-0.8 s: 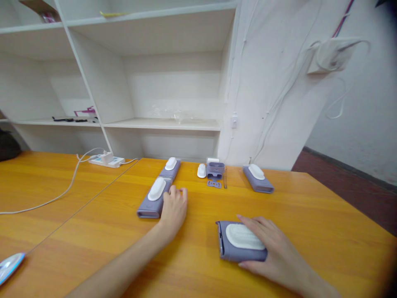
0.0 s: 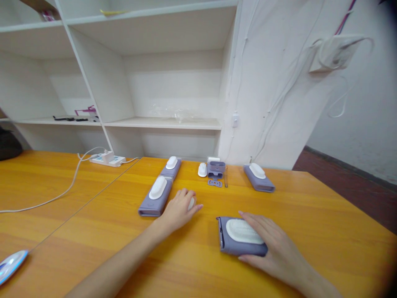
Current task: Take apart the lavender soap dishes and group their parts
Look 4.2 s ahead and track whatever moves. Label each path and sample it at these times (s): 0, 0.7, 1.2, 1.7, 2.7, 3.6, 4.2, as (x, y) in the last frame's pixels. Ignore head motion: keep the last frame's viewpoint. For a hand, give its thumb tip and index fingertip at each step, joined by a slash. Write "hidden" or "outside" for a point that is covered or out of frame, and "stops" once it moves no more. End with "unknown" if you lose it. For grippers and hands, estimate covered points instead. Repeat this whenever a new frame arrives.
lavender soap dish housing with keyhole slots: (242, 240) (235, 250) (224, 222) (221, 223) (221, 222) (225, 234) (228, 235)
white oval wall mount: (245, 232) (233, 242) (225, 217) (221, 216) (221, 216) (224, 224) (226, 225)
left hand: (200, 204)/(195, 197) (222, 264)/(214, 212) (239, 258)/(215, 207) (232, 248)/(211, 206) (234, 252)/(211, 208) (220, 243)/(222, 199) (222, 255)/(221, 198)
right hand: (247, 253)/(242, 216) (244, 261)/(234, 230) (219, 227)/(228, 195) (218, 228)/(222, 190) (217, 231)/(220, 192) (229, 243)/(229, 199) (230, 251)/(226, 202)

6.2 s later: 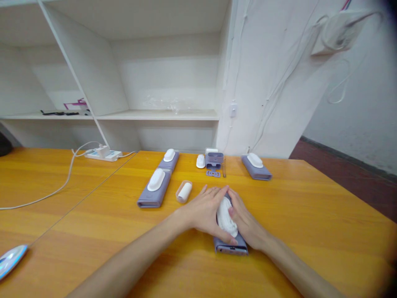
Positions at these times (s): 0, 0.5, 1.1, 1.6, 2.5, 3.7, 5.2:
lavender soap dish housing with keyhole slots: (230, 226) (229, 229) (228, 226) (231, 226) (227, 220) (221, 210) (222, 224)
white oval wall mount: (227, 216) (225, 214) (226, 212) (226, 213) (222, 203) (246, 187) (246, 187)
lavender slotted grater plate: (232, 249) (232, 252) (232, 250) hidden hidden (228, 234) hidden
left hand: (234, 248)/(230, 187) (235, 239)/(232, 189) (217, 186)/(214, 194) (243, 242)/(225, 194) (234, 252)/(217, 187) (228, 228)/(218, 194) (226, 222)/(206, 203)
right hand: (229, 209)/(226, 189) (229, 211)/(225, 192) (236, 204)/(230, 190) (230, 207)/(226, 192) (227, 215)/(215, 194) (235, 206)/(232, 195) (252, 193)/(248, 188)

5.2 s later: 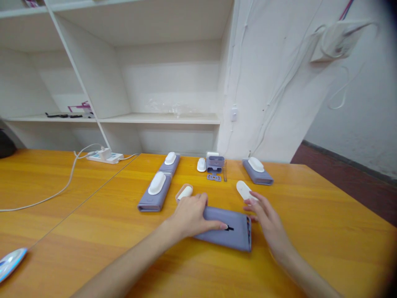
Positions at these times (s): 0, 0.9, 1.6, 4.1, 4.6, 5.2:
lavender soap dish housing with keyhole slots: (223, 229) (220, 195) stops
lavender inner cup: hidden hidden hidden (246, 219) (237, 213) (228, 266)
lavender slotted grater plate: hidden hidden (207, 172) hidden (197, 188) hidden
left hand: (227, 228)/(207, 208) (218, 193)/(218, 190) (219, 195)/(217, 191) unknown
right hand: (253, 198)/(249, 193) (224, 213)/(223, 194) (227, 216)/(222, 203) (249, 217)/(243, 195) (241, 214)/(237, 196) (237, 223)/(222, 211)

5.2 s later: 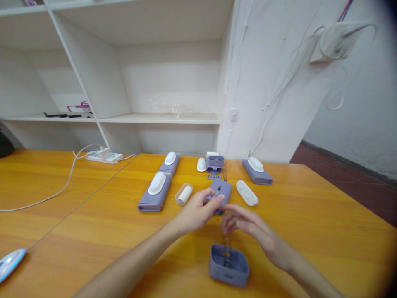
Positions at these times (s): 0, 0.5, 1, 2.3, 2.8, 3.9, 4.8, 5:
lavender soap dish housing with keyhole slots: (220, 194) (220, 194) (220, 194) (220, 194) (220, 194) (220, 194) (218, 203) (218, 209)
white oval wall mount: (247, 193) (247, 193) (247, 193) (247, 193) (246, 192) (257, 193) stops
white roller: (185, 195) (185, 195) (185, 195) (185, 195) (188, 190) (203, 182) (222, 186) (218, 187)
clear plastic roller cover: (184, 195) (184, 195) (184, 195) (184, 195) (187, 188) (204, 180) (223, 184) (219, 185)
lavender inner cup: (229, 266) (229, 266) (243, 245) (201, 230) (201, 229) (201, 229) (213, 234) (217, 213)
lavender slotted grater plate: hidden hidden (230, 233) (194, 207) stops
metal coil spring: (226, 244) (223, 222) (263, 202) (264, 237) stops
left hand: (223, 195)/(219, 205) (219, 187)/(218, 206) (256, 252)/(237, 231) (202, 211)/(193, 204) (205, 201)/(195, 201) (202, 188)/(202, 174) (222, 193)/(222, 181) (218, 195)/(217, 183)
right hand: (238, 223)/(222, 211) (227, 223)/(220, 209) (264, 191)/(258, 201) (242, 202)/(243, 192) (251, 198)/(251, 189) (211, 240)/(206, 219) (228, 240)/(212, 227) (236, 219)/(225, 213)

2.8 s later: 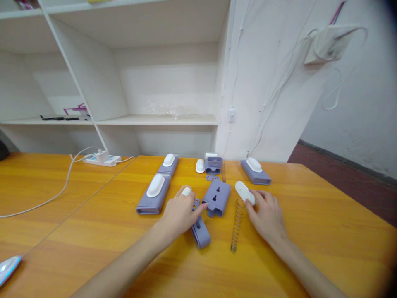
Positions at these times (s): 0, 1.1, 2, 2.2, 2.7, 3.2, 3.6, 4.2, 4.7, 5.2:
lavender soap dish housing with keyhole slots: (216, 197) (216, 197) (217, 204) (217, 210) (217, 217) (217, 217) (218, 217) (221, 214) (261, 188) (260, 201)
white oval wall mount: (244, 193) (255, 193) stops
white roller: (186, 192) (201, 183) (221, 187) (217, 188) (215, 190) (219, 190) (218, 192) (217, 191) (232, 202) (232, 202)
clear plastic roller cover: (185, 190) (202, 182) (222, 185) (217, 187) (216, 188) (220, 188) (218, 190) (217, 189) (237, 188) (237, 188)
lavender inner cup: (200, 233) (200, 233) (212, 236) (216, 214) (214, 209) (219, 206) (218, 207) (221, 205) (270, 196) (241, 209)
left hand: (204, 203)/(194, 202) (201, 189)/(201, 175) (220, 194)/(220, 182) (217, 196)/(216, 184) (215, 196)/(216, 185) (217, 188)/(214, 189) (217, 187)/(214, 185) (216, 180)/(214, 184) (204, 177)/(206, 182) (251, 226)/(247, 197)
right hand: (249, 199)/(250, 189) (210, 242)/(205, 221) (227, 242)/(211, 229) (235, 220)/(223, 214) (226, 221)/(221, 202) (222, 214)/(225, 203) (216, 226)/(228, 196) (220, 218)/(237, 191) (264, 204)/(280, 180) (260, 210)/(274, 189)

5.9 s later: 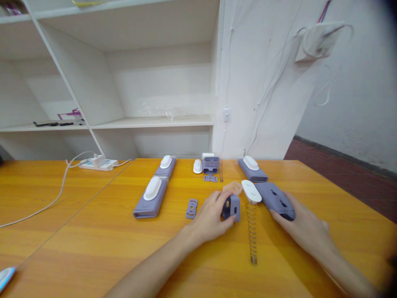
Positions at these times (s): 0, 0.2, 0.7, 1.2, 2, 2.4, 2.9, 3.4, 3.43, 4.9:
white oval wall mount: (251, 191) (244, 193) (240, 192) (240, 192) (240, 192) (240, 192) (240, 192) (240, 192) (240, 192) (234, 185)
white roller: (225, 203) (225, 203) (225, 203) (218, 205) (217, 187) (226, 191) (217, 194) (228, 193) (230, 195) (268, 187)
clear plastic roller cover: (233, 189) (233, 189) (233, 189) (233, 189) (220, 194) (225, 193) (217, 194) (227, 195) (229, 197) (268, 185)
lavender inner cup: (231, 208) (229, 209) (221, 221) (220, 233) (220, 233) (220, 233) (276, 205) (285, 205) stops
left hand: (237, 219)/(237, 195) (233, 219)/(234, 194) (223, 232)/(228, 203) (219, 213)/(222, 207) (217, 193)/(218, 186) (225, 196)/(222, 191) (214, 200)/(214, 189) (228, 204)/(222, 190) (230, 205)/(223, 192) (205, 234)/(204, 218)
right hand: (276, 206)/(283, 191) (272, 214)/(277, 195) (272, 213)/(280, 197) (264, 201)/(268, 189) (228, 192)/(224, 180) (215, 241)/(217, 221) (269, 208)/(276, 192) (239, 212)/(235, 188) (236, 212)/(231, 189) (234, 194)/(232, 188)

